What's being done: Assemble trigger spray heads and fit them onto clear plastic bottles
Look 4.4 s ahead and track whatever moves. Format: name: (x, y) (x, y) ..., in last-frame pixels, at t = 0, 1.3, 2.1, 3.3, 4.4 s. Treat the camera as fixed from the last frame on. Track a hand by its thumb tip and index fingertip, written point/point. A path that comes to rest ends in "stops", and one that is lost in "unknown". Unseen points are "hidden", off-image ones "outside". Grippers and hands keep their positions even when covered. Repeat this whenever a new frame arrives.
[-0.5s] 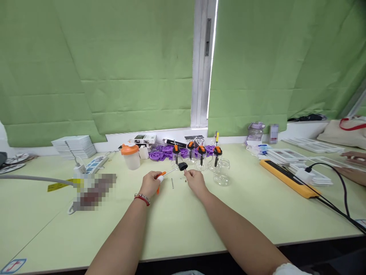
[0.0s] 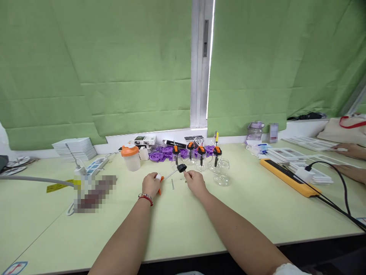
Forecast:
black spray head body with dip tube: (181, 168) (138, 177) stops
clear bottle with black and orange spray head: (201, 160) (201, 160) (176, 203) (166, 214) (166, 215)
left hand: (158, 176)/(159, 175) (136, 186)/(135, 183) (168, 176)/(176, 169) (174, 186)/(176, 188) (173, 187)/(174, 189)
right hand: (185, 172)/(187, 181) (200, 152)/(204, 148) (162, 192)/(166, 180) (181, 178)/(184, 181) (181, 179)/(184, 180)

